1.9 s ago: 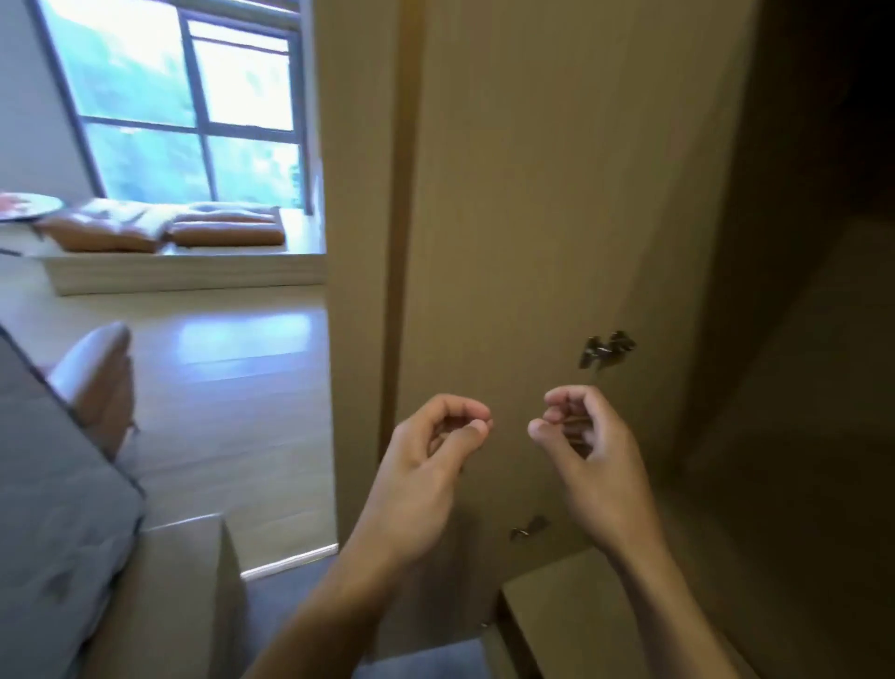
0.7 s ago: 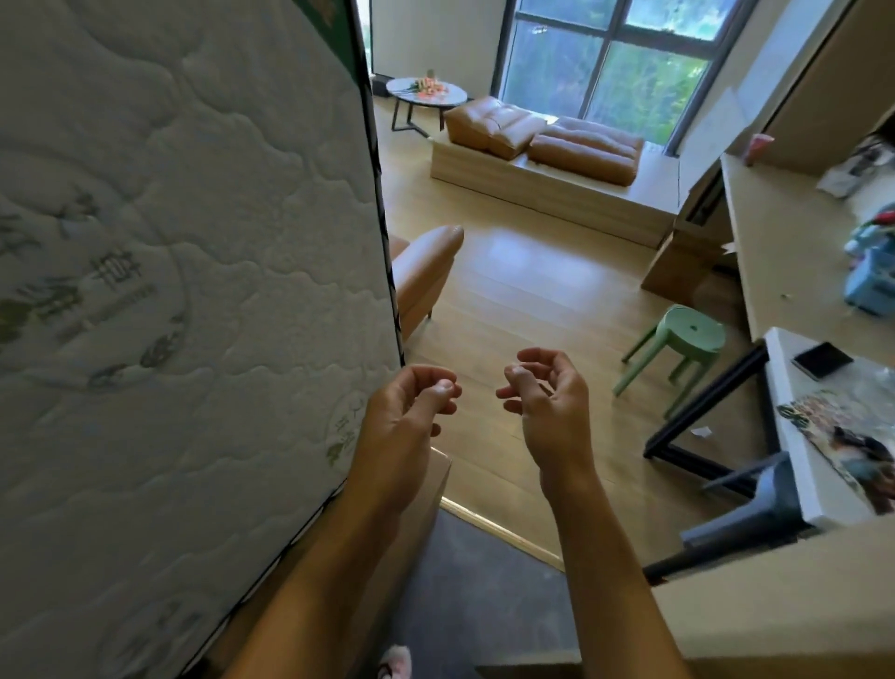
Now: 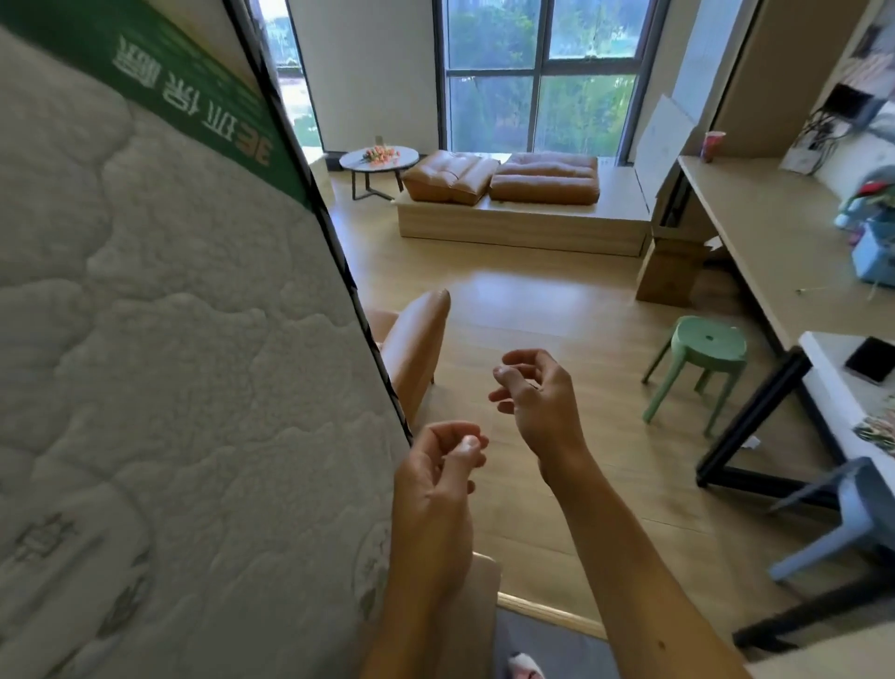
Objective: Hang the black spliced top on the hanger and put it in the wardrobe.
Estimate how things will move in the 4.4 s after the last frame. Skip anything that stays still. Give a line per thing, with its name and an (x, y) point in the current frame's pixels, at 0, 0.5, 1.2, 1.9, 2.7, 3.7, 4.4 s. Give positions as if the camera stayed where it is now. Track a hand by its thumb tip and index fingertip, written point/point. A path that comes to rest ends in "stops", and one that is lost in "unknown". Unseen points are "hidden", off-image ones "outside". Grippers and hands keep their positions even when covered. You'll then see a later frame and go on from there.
left hand: (478, 434)/(488, 431) (553, 289)/(556, 294) (553, 194)/(561, 193) (510, 133)/(515, 132) (410, 115)/(413, 113) (276, 137)/(275, 136) (177, 163)/(177, 163)
right hand: (503, 363)/(504, 359) (579, 282)/(579, 280) (592, 187)/(592, 187) (533, 131)/(532, 132) (433, 118)/(432, 117) (269, 138)/(267, 137) (184, 179)/(183, 179)

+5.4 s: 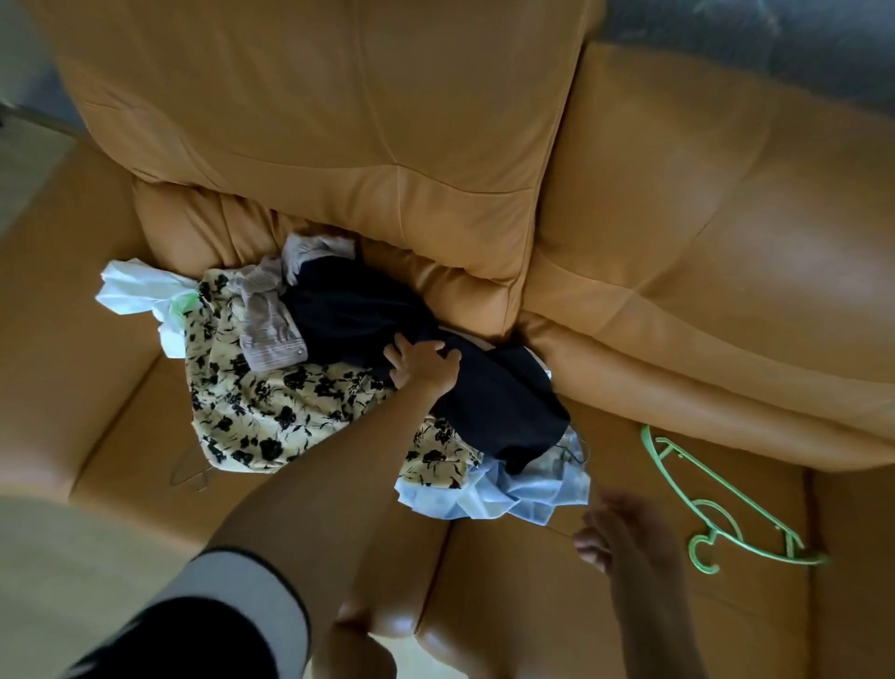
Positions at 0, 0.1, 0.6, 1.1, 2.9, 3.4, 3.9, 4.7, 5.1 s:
black top with beige knit collar and sleeves: (399, 343) (401, 341) (376, 333) (402, 411) outside hidden hidden hidden hidden
left hand: (457, 354)/(442, 347) (453, 348)/(432, 341) (434, 371)/(462, 362) (330, 438)/(375, 462) unknown
right hand: (593, 510)/(588, 497) (591, 515)/(588, 504) (497, 383)/(489, 386) (439, 457)/(423, 423) unknown

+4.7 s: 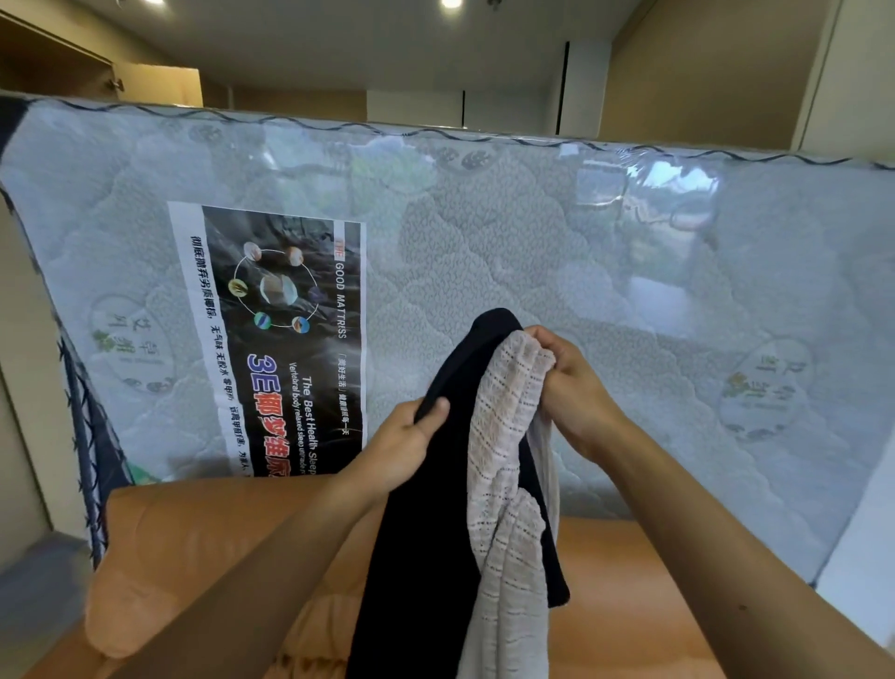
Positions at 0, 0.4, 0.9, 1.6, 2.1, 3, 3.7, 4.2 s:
black top with beige knit collar and sleeves: (454, 511) (501, 552) (482, 540) (500, 604) (538, 574) (530, 601) (511, 647) outside
left hand: (451, 395)/(465, 415) (500, 470)/(469, 440) (426, 369)/(429, 379) (484, 400)/(478, 424) (475, 370)/(521, 394) (539, 357)/(533, 384) (477, 576)/(493, 613) (508, 594)/(512, 559)
right hand: (513, 362)/(508, 365) (478, 366)/(493, 379) (522, 390)/(540, 395) (540, 396)/(528, 400) (541, 401)/(572, 416) (593, 458)/(555, 399) (535, 486)/(526, 486) (606, 559)/(603, 539)

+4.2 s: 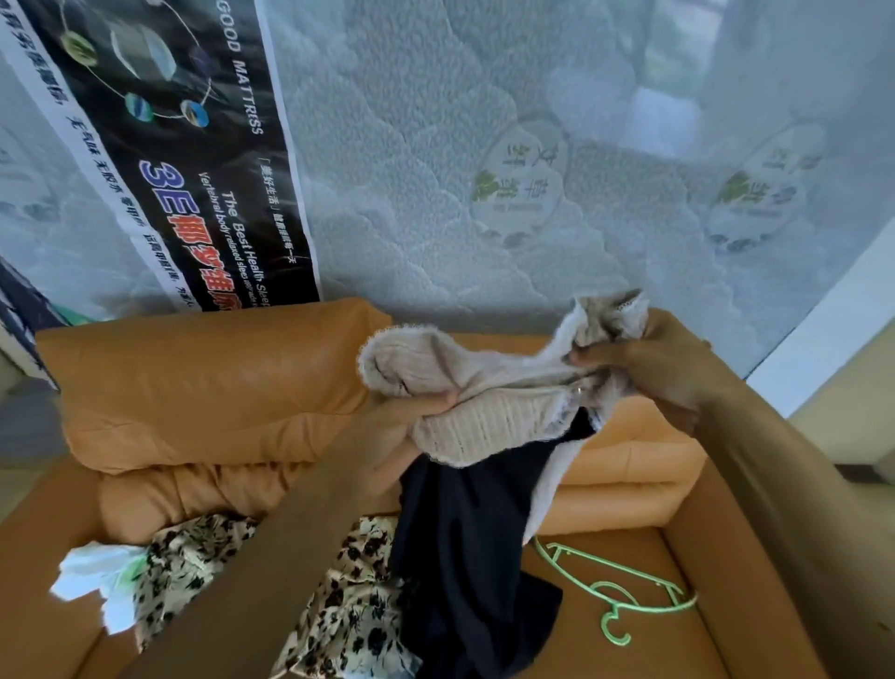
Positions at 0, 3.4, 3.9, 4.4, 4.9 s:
black top with beige knit collar and sleeves: (482, 490) (476, 521) (381, 480) (378, 445) (397, 436)
green plastic hanger: (613, 591) (605, 257) (431, 314) (405, 278) (430, 306)
left hand: (457, 403)/(464, 370) (455, 427)/(449, 358) (263, 320)/(292, 284) (211, 252)/(235, 214) (195, 225)/(211, 197)
right hand: (567, 364)/(566, 344) (604, 212)/(572, 247) (469, 337)/(462, 350) (466, 296)/(465, 315) (448, 311)/(481, 327)

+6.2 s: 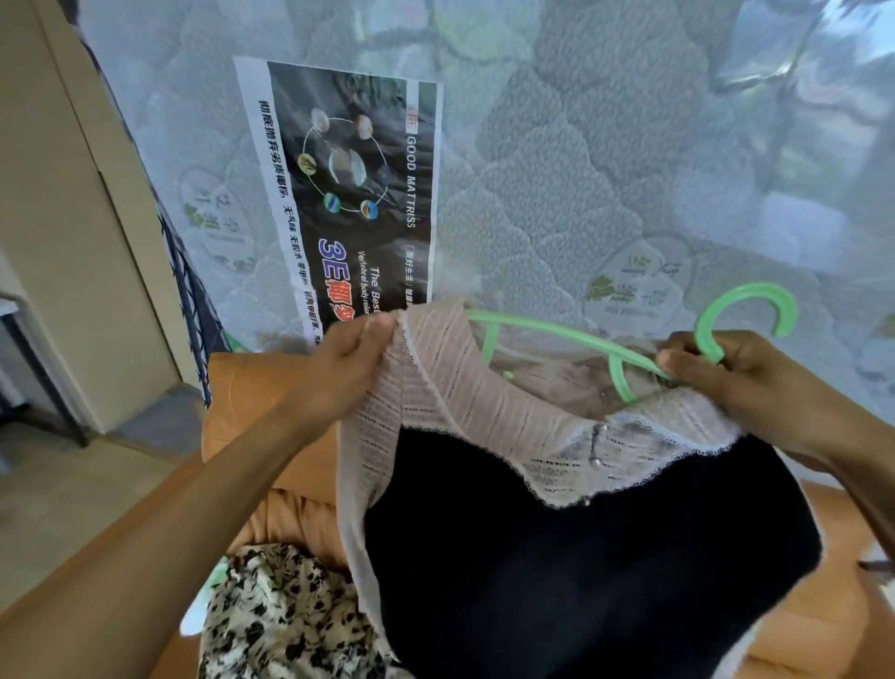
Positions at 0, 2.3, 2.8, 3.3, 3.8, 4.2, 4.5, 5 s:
black top with beige knit collar and sleeves: (566, 546) (589, 620) (546, 626) (541, 624) (500, 562) (519, 570) (508, 574) (536, 608)
green plastic hanger: (636, 361) (655, 445) (590, 497) (583, 431) (537, 347) (545, 335) (536, 337) (551, 365)
left hand: (389, 312)/(392, 356) (405, 379)/(400, 410) (474, 329)/(489, 308) (480, 417)/(465, 408) (419, 348)/(407, 329) (339, 359)/(325, 385) (388, 383)/(398, 327) (566, 380)/(528, 409)
right hand: (650, 360)/(665, 386) (685, 449)/(682, 482) (557, 510)/(592, 520) (576, 460)/(587, 447) (658, 423)/(656, 372) (691, 397)/(701, 418) (668, 394)/(660, 410) (665, 386)/(657, 394)

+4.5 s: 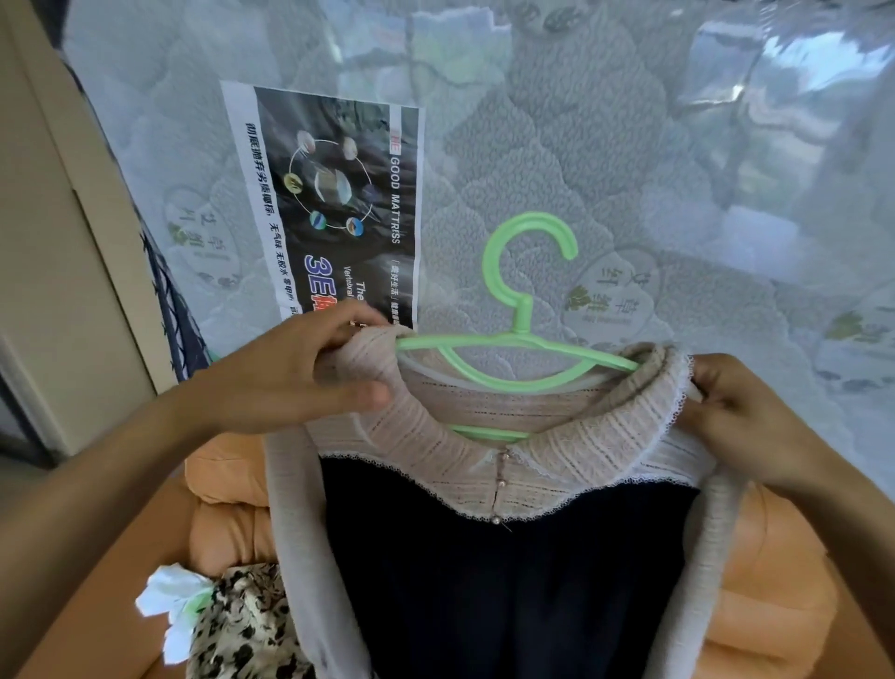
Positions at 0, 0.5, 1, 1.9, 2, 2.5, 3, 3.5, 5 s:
black top with beige knit collar and sleeves: (501, 560) (527, 587) (389, 662) hidden hidden hidden hidden outside outside
green plastic hanger: (519, 344) (533, 368) (265, 352) hidden hidden hidden hidden outside outside
left hand: (387, 388)/(393, 338) (547, 380)/(514, 408) (265, 344)/(280, 380) unknown
right hand: (637, 392)/(632, 407) (635, 385)/(628, 392) (470, 429)/(482, 342) unknown

